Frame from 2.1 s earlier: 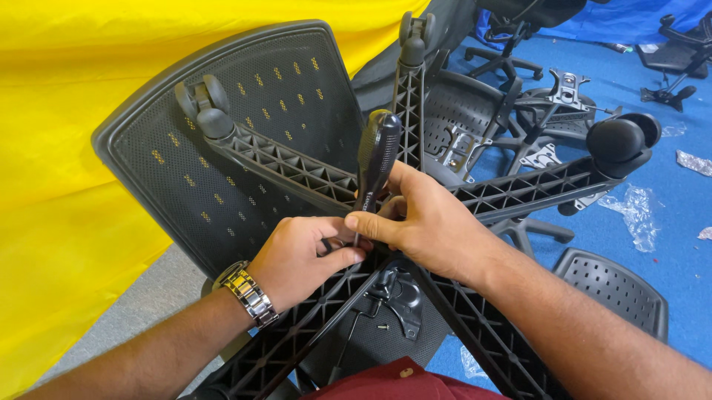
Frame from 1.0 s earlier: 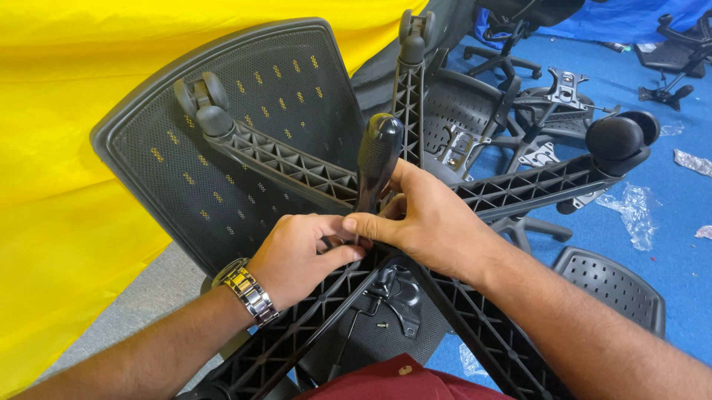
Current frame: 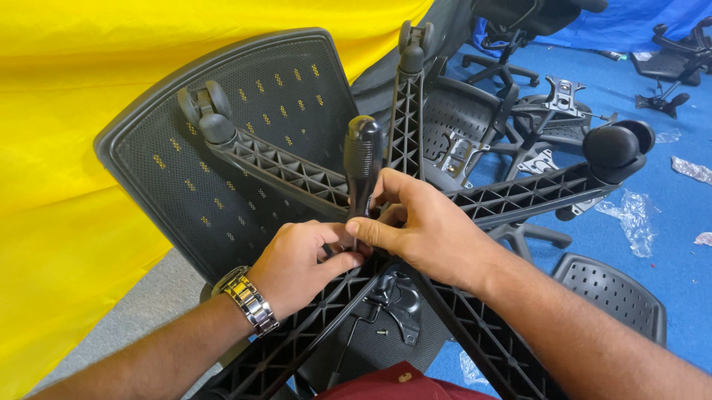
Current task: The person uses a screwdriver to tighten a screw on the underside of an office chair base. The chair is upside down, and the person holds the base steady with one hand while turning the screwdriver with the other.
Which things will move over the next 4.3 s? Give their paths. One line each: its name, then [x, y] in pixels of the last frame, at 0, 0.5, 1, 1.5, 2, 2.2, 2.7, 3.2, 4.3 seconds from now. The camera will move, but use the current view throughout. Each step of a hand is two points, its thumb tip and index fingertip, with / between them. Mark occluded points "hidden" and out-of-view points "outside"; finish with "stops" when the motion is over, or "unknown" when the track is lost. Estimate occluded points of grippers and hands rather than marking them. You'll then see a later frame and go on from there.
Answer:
right hand: [355, 228]/[362, 215] [355, 227]/[357, 214] [356, 224]/[351, 209] [354, 223]/[345, 204] [352, 227]/[350, 209] [347, 230]/[353, 209] [344, 235]/[353, 211] stops

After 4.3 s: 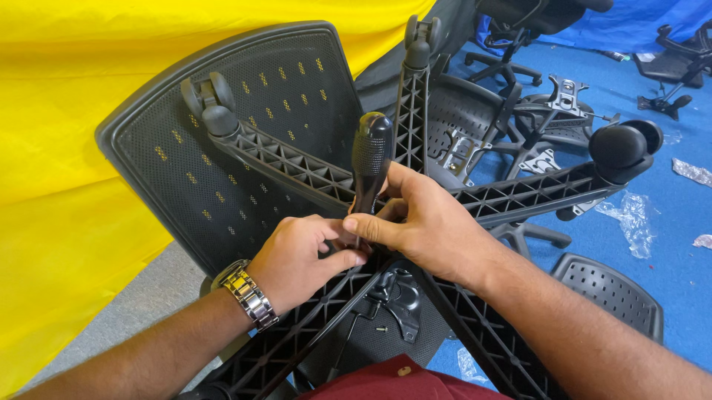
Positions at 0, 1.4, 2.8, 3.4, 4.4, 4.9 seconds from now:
right hand: [353, 226]/[360, 209] [353, 217]/[341, 200] [355, 226]/[367, 213] [351, 227]/[355, 210] stops

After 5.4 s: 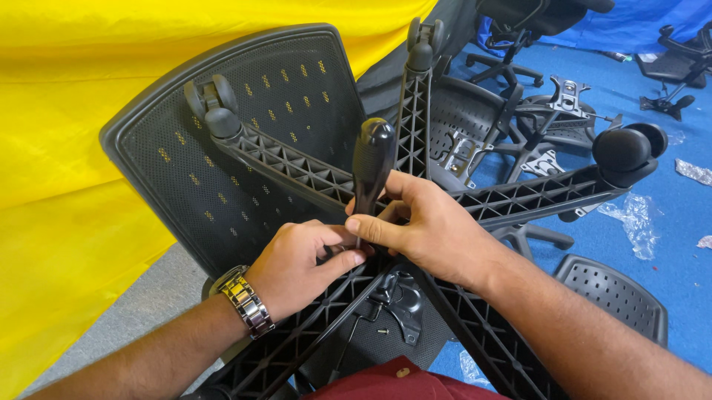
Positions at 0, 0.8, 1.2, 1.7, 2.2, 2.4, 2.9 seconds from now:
right hand: [355, 227]/[359, 214] [353, 225]/[350, 206] [354, 228]/[368, 212] [354, 232]/[363, 214] [351, 234]/[360, 220] [354, 227]/[345, 211] [350, 230]/[354, 217]

